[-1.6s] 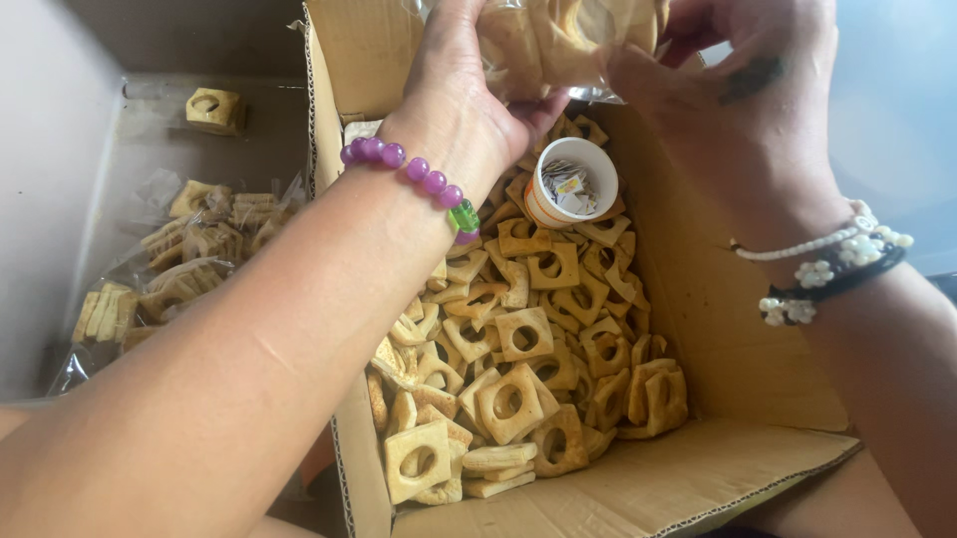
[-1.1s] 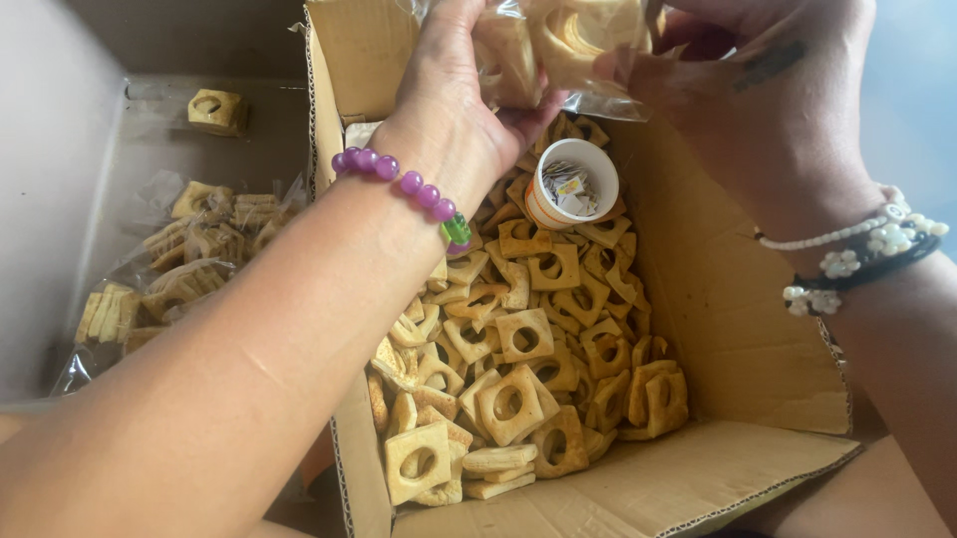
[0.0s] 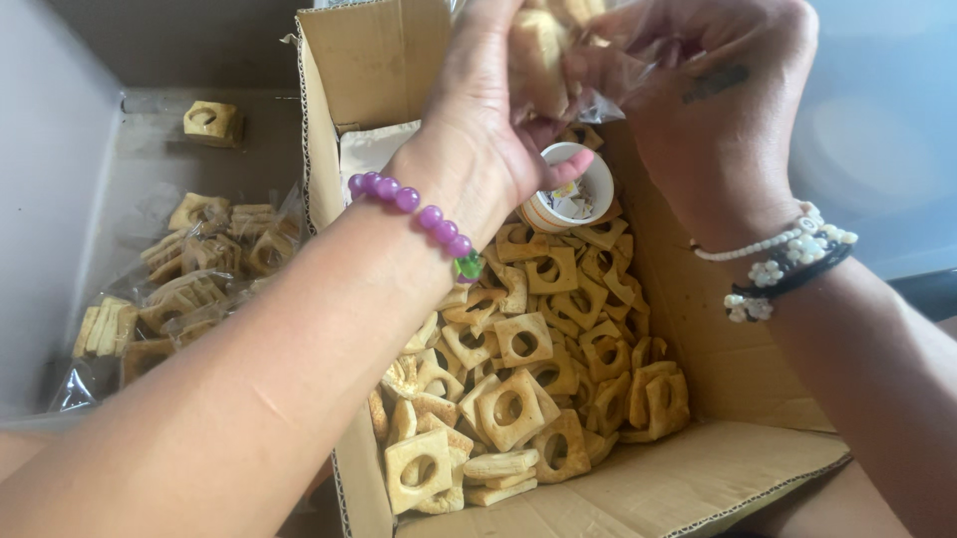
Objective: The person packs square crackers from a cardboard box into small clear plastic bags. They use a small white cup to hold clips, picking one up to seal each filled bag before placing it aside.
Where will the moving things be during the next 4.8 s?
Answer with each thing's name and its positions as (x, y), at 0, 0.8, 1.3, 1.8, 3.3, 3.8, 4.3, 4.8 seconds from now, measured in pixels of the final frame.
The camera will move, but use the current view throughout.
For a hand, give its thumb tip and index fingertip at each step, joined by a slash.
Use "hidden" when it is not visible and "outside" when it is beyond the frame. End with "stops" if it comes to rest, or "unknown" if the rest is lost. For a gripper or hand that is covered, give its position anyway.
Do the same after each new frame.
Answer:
clear plastic bag filled with crackers: (550, 57) (471, 172) (477, 152) (503, 110) hidden (231, 219) stops
small white and yellow packet: (565, 190) (565, 190) (587, 135) hidden hidden hidden hidden hidden
empty clear plastic bag: (374, 152) (374, 152) (374, 152) (374, 152) (374, 152) (409, 219) (439, 205) (502, 178)
left hand: outside/(545, 42) (445, 110)/(462, 147) (440, 84)/(464, 122) (448, 76)/(492, 97) unknown
right hand: (595, 35)/(606, 43) (621, 196)/(615, 175) (614, 145)/(620, 134) (592, 93)/(600, 81) (584, 146)/(588, 135) (422, 214)/(451, 211) (436, 213)/(455, 199) (581, 149)/(578, 123)

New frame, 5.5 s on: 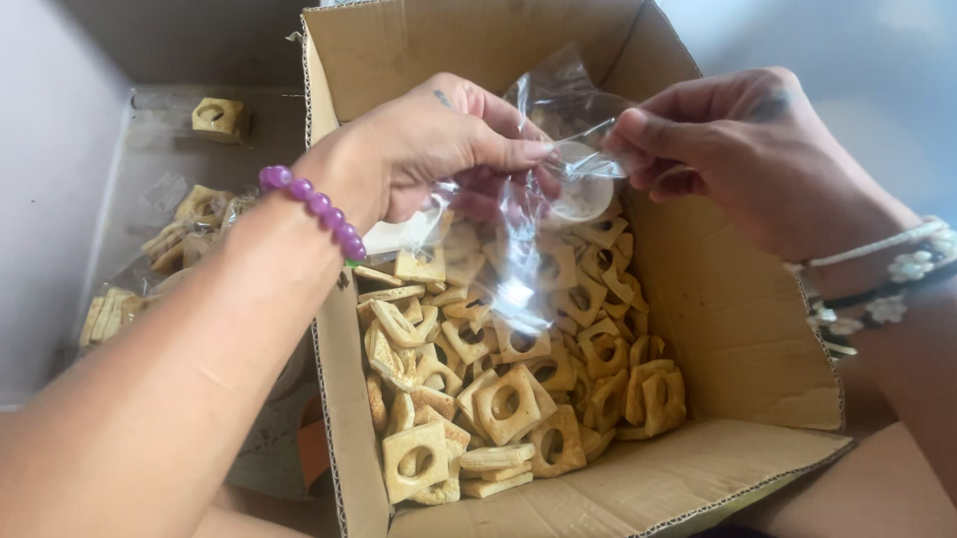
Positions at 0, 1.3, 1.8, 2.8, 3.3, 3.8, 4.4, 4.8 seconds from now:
empty clear plastic bag: (535, 187) (488, 116) (449, 115) (465, 106) (465, 92) (490, 102) (497, 111) (500, 109)
square cracker with a hole: (522, 336) (522, 336) (518, 324) (558, 281) (559, 306) (553, 292) (542, 258) (532, 229)
square cracker with a hole: (505, 403) (505, 403) (505, 403) (505, 403) (505, 403) (505, 403) (497, 392) (532, 254)
left hand: (555, 138)/(541, 159) (500, 85)/(513, 96) (422, 46)/(444, 61) (372, 32)/(417, 46) (375, 24)/(399, 41) (371, 41)/(425, 54) (349, 77)/(419, 76) (360, 53)/(429, 59)
right hand: (631, 130)/(620, 139) (609, 145)/(577, 161) (531, 319)/(542, 314) (551, 265)/(553, 262) (587, 300)/(566, 294) (576, 296)/(571, 270) (527, 383)/(499, 348) (563, 268)/(552, 237)

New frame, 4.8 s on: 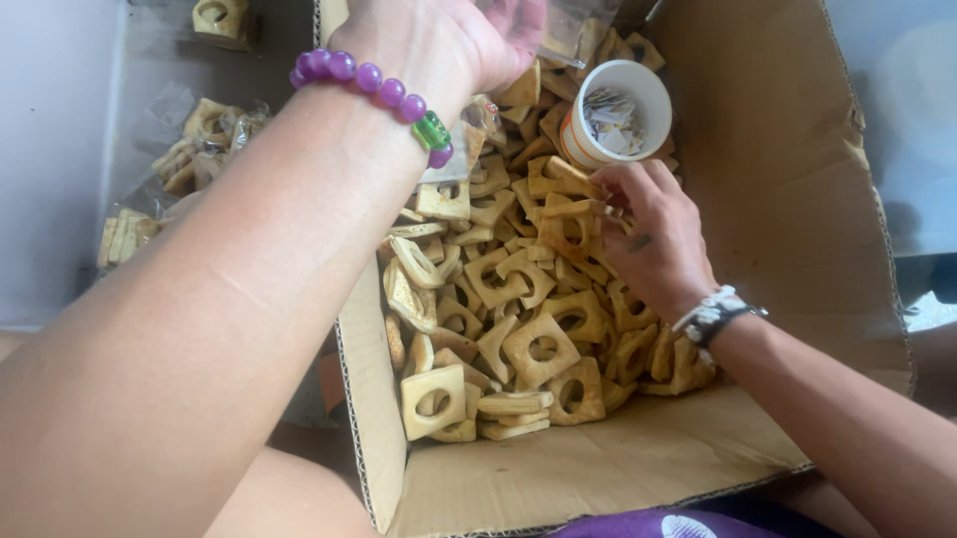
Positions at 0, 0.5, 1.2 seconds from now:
square cracker with a hole: (576, 178) (587, 237) (574, 214)
square cracker with a hole: (574, 206) (588, 244) (574, 221)
right hand: (600, 226)/(592, 191) (613, 245)/(613, 218) (595, 211)/(600, 197)

